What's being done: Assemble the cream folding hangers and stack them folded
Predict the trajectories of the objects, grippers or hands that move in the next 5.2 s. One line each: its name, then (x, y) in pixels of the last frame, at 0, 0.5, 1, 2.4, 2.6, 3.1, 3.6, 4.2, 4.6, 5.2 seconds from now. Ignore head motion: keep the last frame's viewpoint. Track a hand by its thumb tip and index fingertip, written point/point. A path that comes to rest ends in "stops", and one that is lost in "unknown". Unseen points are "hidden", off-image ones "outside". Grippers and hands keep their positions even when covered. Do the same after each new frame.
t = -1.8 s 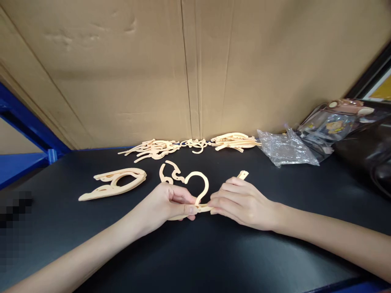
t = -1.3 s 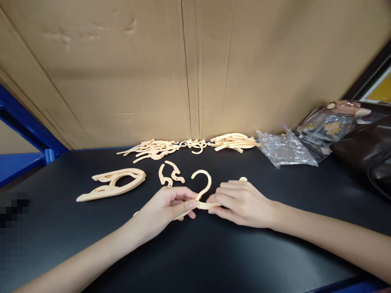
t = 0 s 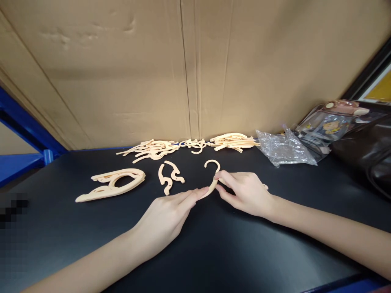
cream folding hanger body with hook: (216, 178) (218, 180) (217, 178) (221, 176) (223, 176) (224, 175) (223, 176) stops
cream notched hanger end piece: (175, 172) (175, 172) (176, 173) (180, 190) (180, 194) (180, 202) (182, 206) (184, 206) (185, 208) hidden
left hand: (188, 205)/(211, 190) (193, 202)/(205, 188) (178, 183)/(185, 181) (180, 191)/(182, 199) (181, 192)/(183, 196) (189, 200)/(182, 208) (195, 206)/(183, 210) (195, 207)/(182, 211) (194, 207)/(183, 211) (191, 210)/(183, 214)
right hand: (219, 186)/(217, 183) (213, 200)/(213, 192) (213, 201)/(210, 197) (198, 210)/(195, 200) (197, 204)/(195, 202) (198, 200)/(197, 202) (198, 203)/(200, 204) (198, 204)/(200, 206) stops

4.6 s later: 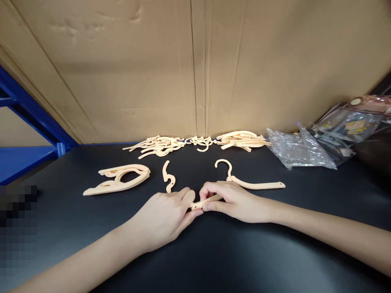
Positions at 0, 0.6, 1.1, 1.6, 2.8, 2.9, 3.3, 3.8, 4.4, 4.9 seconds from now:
cream folding hanger body with hook: (230, 178) (229, 179) (228, 179) (228, 180) (236, 183) (237, 183) (221, 190) stops
cream notched hanger end piece: (188, 208) hidden hidden hidden hidden hidden (167, 212) (154, 219) stops
cream notched hanger end piece: (168, 177) (168, 177) (168, 177) (168, 177) (168, 177) (168, 177) (168, 177) (170, 177) (174, 179) (182, 180)
left hand: (198, 208)/(186, 211) (195, 211)/(186, 214) (195, 209)/(190, 212) (196, 208)/(187, 216) (193, 205)/(191, 209) (193, 205)/(191, 208) (176, 202)/(172, 208) (168, 181)/(169, 185) (172, 182)/(172, 178) (173, 180)/(173, 183)
right hand: (202, 206)/(206, 207) (201, 208)/(207, 209) (201, 210)/(207, 210) (200, 208)/(204, 208) (202, 206)/(205, 206) (202, 205)/(205, 205) (204, 203)/(201, 202) (204, 204)/(196, 204) stops

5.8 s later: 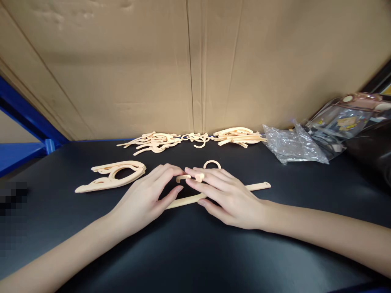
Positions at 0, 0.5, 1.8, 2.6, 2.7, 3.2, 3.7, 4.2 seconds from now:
cream folding hanger body with hook: (216, 184) (216, 181) (209, 180) (181, 184) (180, 184) (178, 187) (176, 187) (174, 188)
cream notched hanger end piece: hidden hidden hidden (92, 228) (93, 229) (86, 232) (85, 231) (79, 239)
cream notched hanger end piece: (192, 177) (197, 218) (212, 204) (246, 175) (244, 177) (240, 186) (242, 191) (242, 187)
left hand: (180, 186)/(185, 177) (184, 195)/(186, 193) (185, 203)/(194, 200) (222, 198)/(225, 182) (223, 194)/(226, 188) (220, 190)/(224, 195) (226, 197)/(219, 201) (225, 193)/(220, 196)
right hand: (201, 199)/(186, 181) (201, 220)/(201, 224) (197, 212)/(207, 196) (241, 176)/(245, 179) (241, 180)/(243, 181) (238, 191)/(240, 192) (234, 197)/(231, 192) (235, 195)/(234, 193)

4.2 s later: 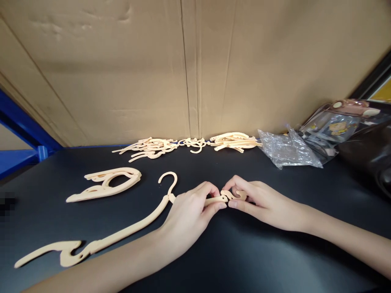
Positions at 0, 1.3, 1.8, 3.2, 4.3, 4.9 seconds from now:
cream folding hanger body with hook: (169, 196) (165, 197) (164, 197) (170, 202) (170, 206) (204, 214)
cream notched hanger end piece: (66, 255) (57, 261) (52, 270) (75, 231) (80, 222) (121, 218)
cream notched hanger end piece: (236, 195) (238, 202) (238, 201) (241, 202) (240, 198) (255, 180)
left hand: (220, 201)/(215, 204) (218, 204)/(220, 203) (218, 203)/(223, 202) (218, 212)/(225, 214) (223, 215)/(231, 213) (215, 217)/(226, 208)
right hand: (229, 203)/(229, 201) (231, 214)/(242, 210) (230, 213)/(235, 209) (230, 215)/(230, 204) (234, 214)/(233, 209) (251, 185)/(250, 188)

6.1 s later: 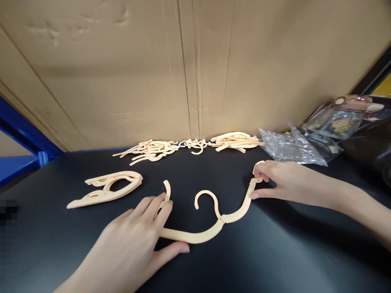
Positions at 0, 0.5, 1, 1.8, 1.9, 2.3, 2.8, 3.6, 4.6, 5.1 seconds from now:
cream folding hanger body with hook: (221, 220) (200, 187) (197, 186) (200, 188) (200, 188) (199, 187) (199, 187) (202, 189) (212, 212) (216, 222)
cream notched hanger end piece: (163, 203) (169, 194) (172, 207) hidden hidden hidden hidden hidden (169, 205) (169, 198)
cream notched hanger end piece: (258, 173) (257, 179) (255, 181) (250, 175) (248, 174) (242, 177) (235, 180) (236, 188) (236, 185) (221, 183)
left hand: (187, 241)/(170, 207) (175, 209)/(167, 208) (176, 213)/(182, 211) (180, 217)/(189, 210) (180, 217)/(190, 210) (179, 218)/(189, 210) (180, 216)/(189, 210) (180, 217)/(189, 211) (177, 212)/(189, 216) (181, 221)/(192, 221)
right hand: (251, 194)/(264, 185) (250, 192)/(265, 188) (249, 192)/(263, 189) (247, 192)/(255, 187) (247, 193)/(253, 187) (246, 195)/(250, 193) (248, 194)/(238, 190) (251, 193)/(233, 198) (245, 192)/(231, 196) (238, 195)/(222, 190)

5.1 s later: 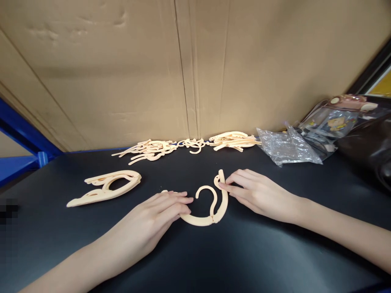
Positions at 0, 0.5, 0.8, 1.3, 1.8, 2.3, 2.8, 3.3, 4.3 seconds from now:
cream folding hanger body with hook: (212, 218) (207, 219) (206, 225) (201, 233) (194, 220) (184, 206) (184, 213) (182, 216) (116, 176)
cream notched hanger end piece: (167, 195) (178, 208) (186, 216) (178, 235) (176, 228) (169, 214) (173, 222) (165, 228) (101, 183)
cream notched hanger end piece: (218, 181) (203, 188) (197, 199) (187, 216) (178, 210) (171, 198) hidden hidden (93, 178)
left hand: (179, 217)/(189, 218) (181, 218)/(195, 210) (184, 228)/(197, 210) (190, 261)/(199, 207) (185, 238)/(192, 199) (183, 223)/(184, 185) (186, 233)/(195, 198) (182, 235)/(192, 200) (121, 184)/(122, 167)
right hand: (234, 193)/(219, 187) (234, 205)/(212, 200) (233, 225)/(208, 208) (231, 254)/(210, 211) (229, 228)/(213, 205) (231, 222)/(215, 201) stops

